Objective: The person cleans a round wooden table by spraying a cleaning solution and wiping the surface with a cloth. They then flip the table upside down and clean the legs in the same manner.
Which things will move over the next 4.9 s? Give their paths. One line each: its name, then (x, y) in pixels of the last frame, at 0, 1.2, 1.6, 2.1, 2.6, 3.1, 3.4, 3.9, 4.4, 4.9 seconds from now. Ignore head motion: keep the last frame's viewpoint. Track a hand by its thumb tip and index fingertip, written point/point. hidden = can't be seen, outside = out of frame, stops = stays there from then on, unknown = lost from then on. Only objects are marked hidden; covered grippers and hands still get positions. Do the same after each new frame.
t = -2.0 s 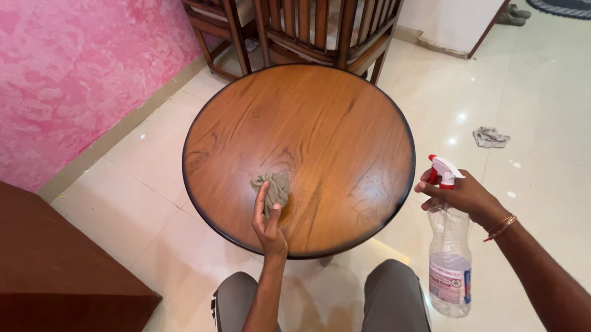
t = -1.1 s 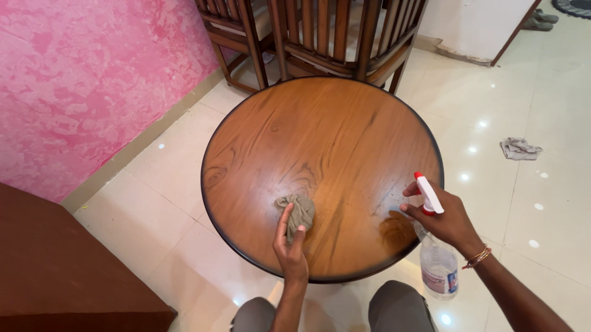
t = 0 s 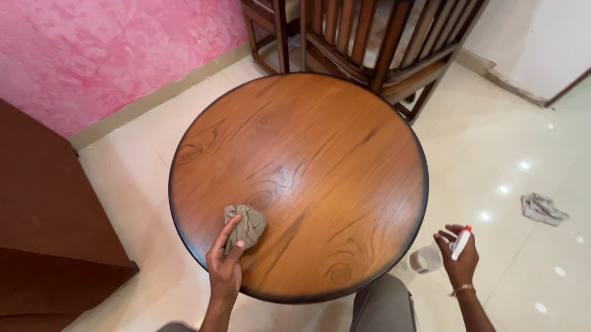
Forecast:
clear spray bottle with red and white trigger: (437, 255) (408, 274) stops
grey-green cleaning cloth: (245, 226) (245, 224) (302, 245) (304, 256) (307, 254) (303, 256) (284, 250) (290, 253) (291, 235) (308, 175)
left hand: (242, 241)/(238, 217) (244, 238)/(238, 216) (297, 250)/(296, 230) (283, 244)/(283, 240) (264, 241)/(263, 239) (294, 251)/(287, 246) (264, 239)/(264, 237) (275, 246)/(278, 237) (231, 225)/(221, 211) (243, 227)/(228, 210)
right hand: (436, 236)/(452, 228) (452, 277)/(464, 270) (320, 260)/(326, 233) (314, 263)/(320, 251) (327, 252)/(335, 251) (311, 250)/(312, 235) (310, 250)/(314, 243) (317, 253)/(311, 220) (295, 252)/(293, 229) (292, 188)/(290, 170)

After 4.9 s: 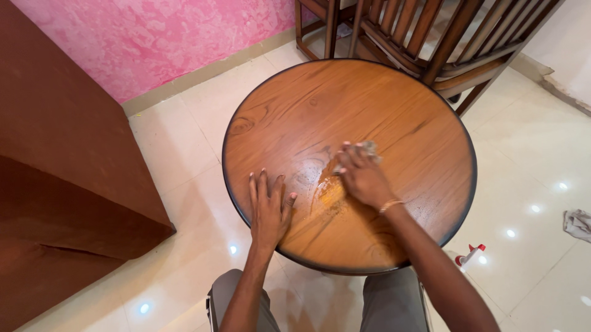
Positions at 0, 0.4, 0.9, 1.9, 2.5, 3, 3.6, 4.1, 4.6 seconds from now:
grey-green cleaning cloth: (357, 157) (324, 214) (375, 160) (371, 169) (339, 132) (360, 211) (314, 196) (391, 166) (395, 220)
left hand: (294, 194)/(281, 177) (292, 191)/(278, 175) (290, 191)/(276, 176) (284, 188)/(271, 174) (276, 186)/(268, 174) (274, 185)/(266, 175) (277, 185)/(267, 175) (277, 185)/(267, 175) (286, 187)/(270, 174)
right hand: (341, 167)/(339, 151) (317, 235)/(310, 208) (366, 169)/(368, 149) (358, 181)/(354, 167) (326, 137)/(328, 124) (360, 231)/(350, 215) (312, 221)/(304, 200) (377, 172)/(374, 162) (389, 237)/(381, 219)

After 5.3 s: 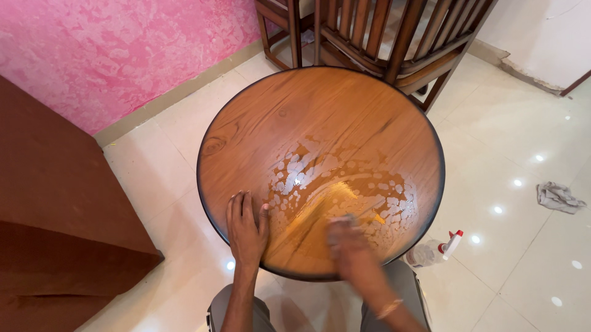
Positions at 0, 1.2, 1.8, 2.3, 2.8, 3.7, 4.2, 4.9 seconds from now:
grey-green cleaning cloth: (342, 231) (413, 139) (300, 198) (388, 148) (284, 200) (272, 233) (314, 200) (290, 162)
right hand: (338, 246)/(336, 221) (406, 141)/(404, 141) (308, 211)/(288, 200) (383, 152)/(375, 141) (291, 216)/(279, 196) (356, 204)/(369, 179) (356, 204)/(366, 185) (358, 205)/(366, 189)

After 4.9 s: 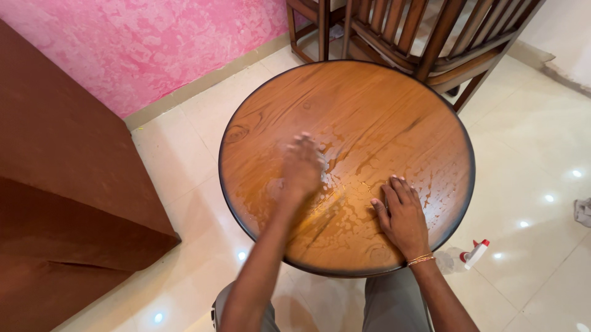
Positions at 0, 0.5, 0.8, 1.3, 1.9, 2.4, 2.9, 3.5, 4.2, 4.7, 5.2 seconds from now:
grey-green cleaning cloth: (308, 153) (277, 204) (289, 150) (329, 238) (307, 144) (285, 218) (324, 150) (276, 164) (330, 230) (353, 168) (364, 196)
left hand: (319, 157)/(308, 138) (278, 210)/(273, 187) (304, 151)/(292, 134) (331, 249)/(330, 222) (320, 148)/(305, 127) (286, 223)/(279, 197) (331, 156)/(326, 134) (283, 164)/(276, 144) (331, 236)/(334, 210) (360, 181)/(359, 160) (330, 205)/(332, 185)
right hand: (375, 200)/(385, 185) (377, 199)/(386, 186) (380, 199)/(389, 186) (406, 191)/(414, 183) (400, 192)/(411, 186) (401, 191)/(412, 185) (399, 191)/(411, 186) (399, 189)/(410, 185) (411, 190)/(414, 189) (398, 193)/(406, 185) (360, 215)/(352, 194)

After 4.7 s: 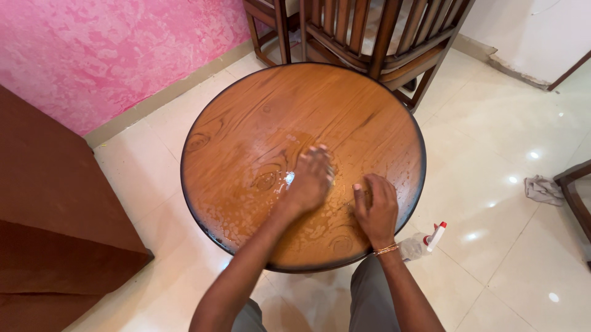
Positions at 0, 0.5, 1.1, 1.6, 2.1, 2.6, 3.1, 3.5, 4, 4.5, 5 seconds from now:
grey-green cleaning cloth: (319, 165) (329, 190) (374, 199) (387, 154) (343, 244) (414, 153) (330, 179) (406, 126) (277, 148) (367, 94) (259, 126)
left hand: (327, 177)/(324, 156) (297, 203)/(297, 183) (296, 201)/(296, 184) (295, 203)/(295, 185) (295, 202)/(295, 184) (296, 204)/(296, 185) (295, 205)/(296, 186) (296, 201)/(296, 183) (296, 204)/(294, 187) (296, 199)/(294, 181) (283, 192)/(278, 180)
right hand: (359, 184)/(366, 175) (326, 210)/(317, 190) (365, 213)/(363, 193) (379, 162)/(375, 146) (325, 261)/(328, 239) (403, 156)/(403, 145) (329, 196)/(318, 180) (394, 131)/(394, 116) (272, 170)/(261, 152) (359, 102)/(358, 89) (258, 137)/(247, 127)

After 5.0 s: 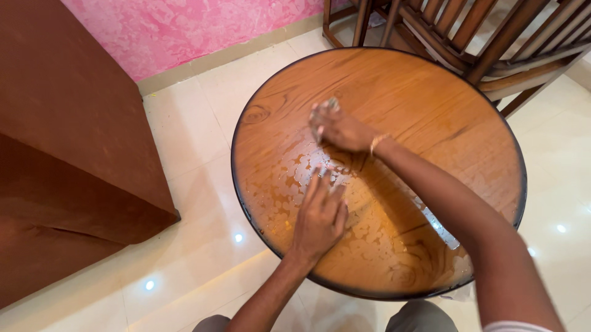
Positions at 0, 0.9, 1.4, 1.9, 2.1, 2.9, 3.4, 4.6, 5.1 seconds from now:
grey-green cleaning cloth: (324, 118) (314, 236) (309, 146) (274, 187) (263, 119) (275, 181) (353, 107) (379, 263) (283, 199)
left hand: (344, 203)/(340, 187) (321, 246)/(321, 220) (321, 154)/(317, 132) (282, 196)/(286, 170) (272, 123)/(270, 104) (280, 191)/(285, 164) (362, 114)/(366, 96) (384, 283)/(393, 252) (292, 203)/(289, 179)
right hand: (321, 129)/(310, 115) (431, 233)/(430, 210) (426, 236)/(429, 214) (424, 237)/(431, 214) (426, 233)/(435, 211) (430, 234)/(439, 213) (432, 235)/(441, 214) (444, 237)/(456, 219) (446, 237)/(459, 221)

